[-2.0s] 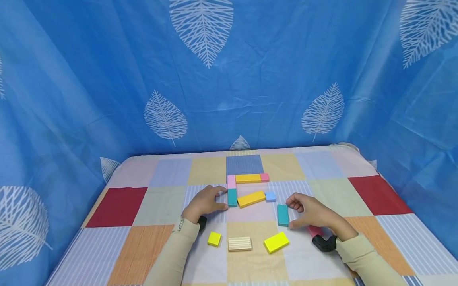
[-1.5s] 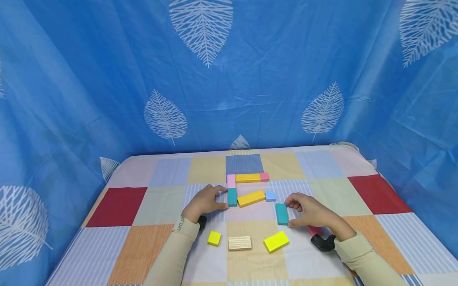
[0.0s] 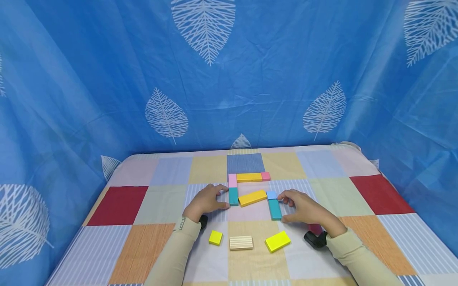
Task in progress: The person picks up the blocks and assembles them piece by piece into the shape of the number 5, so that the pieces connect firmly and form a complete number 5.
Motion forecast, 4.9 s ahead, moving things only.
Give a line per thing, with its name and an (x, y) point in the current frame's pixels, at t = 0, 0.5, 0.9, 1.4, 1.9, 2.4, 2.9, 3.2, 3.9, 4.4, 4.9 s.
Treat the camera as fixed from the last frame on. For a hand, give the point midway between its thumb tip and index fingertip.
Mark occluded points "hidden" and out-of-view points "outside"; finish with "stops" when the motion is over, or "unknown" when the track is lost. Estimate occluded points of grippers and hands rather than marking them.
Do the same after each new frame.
yellow rectangular block: (278, 241) (278, 241) (278, 241) (278, 241) (278, 241) (278, 241) (277, 241) (277, 241) (274, 230) stops
right hand: (282, 213) (282, 213) (282, 213) (280, 211) (279, 216) (279, 231) (281, 241) (281, 243) (279, 233) (278, 230) (277, 230)

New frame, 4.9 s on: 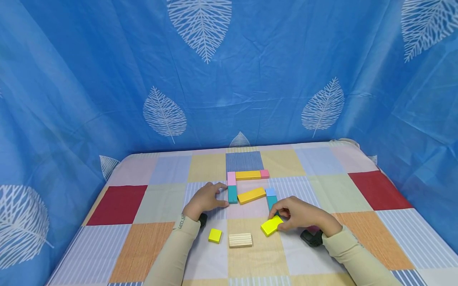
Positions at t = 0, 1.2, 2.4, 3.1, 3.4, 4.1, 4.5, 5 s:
striped natural wood block: (240, 240) (240, 240) (240, 240) (241, 240) (244, 236) (248, 232) stops
right hand: (276, 227) (264, 220) (245, 235) (246, 243) (249, 241) (255, 236) stops

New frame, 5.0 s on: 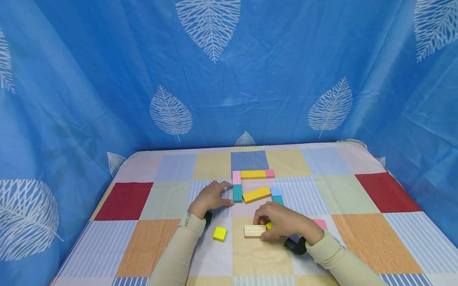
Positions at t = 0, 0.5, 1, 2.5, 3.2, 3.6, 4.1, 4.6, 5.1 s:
small yellow square block: (220, 234) (220, 234) (220, 234) (220, 234) (219, 233) (220, 233) (226, 231) (231, 232) (235, 231)
left hand: (234, 196) (234, 196) (233, 195) (224, 227) (216, 236) (216, 236) (222, 234) (228, 235) (232, 235)
right hand: (260, 235) (260, 232) (264, 214) (315, 214) (320, 225) stops

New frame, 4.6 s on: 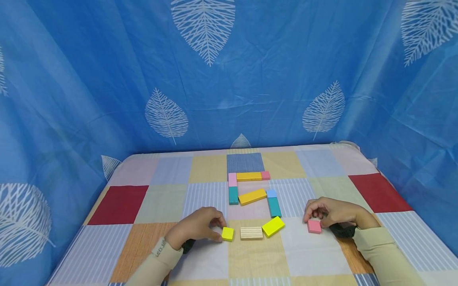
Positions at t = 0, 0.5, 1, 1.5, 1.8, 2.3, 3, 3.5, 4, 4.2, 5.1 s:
small pink square block: (314, 226) (314, 227) (314, 226) (314, 226) (314, 226) (312, 225) (300, 214) (285, 209) (274, 208) (270, 208) (251, 209)
right hand: (315, 226) (315, 226) (315, 226) (315, 226) (316, 227) (316, 226) (305, 215) (290, 211) (279, 210) (274, 209) (255, 211)

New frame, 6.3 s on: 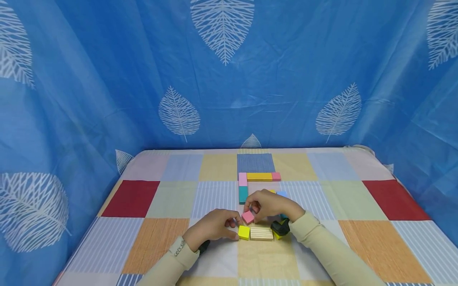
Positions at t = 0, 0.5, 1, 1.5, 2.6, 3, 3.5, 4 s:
left hand: (241, 236) (242, 236) (241, 236) (242, 235) (238, 228) (246, 219) (242, 218) unknown
right hand: (252, 220) (256, 213) (272, 214) (288, 222) (290, 227) stops

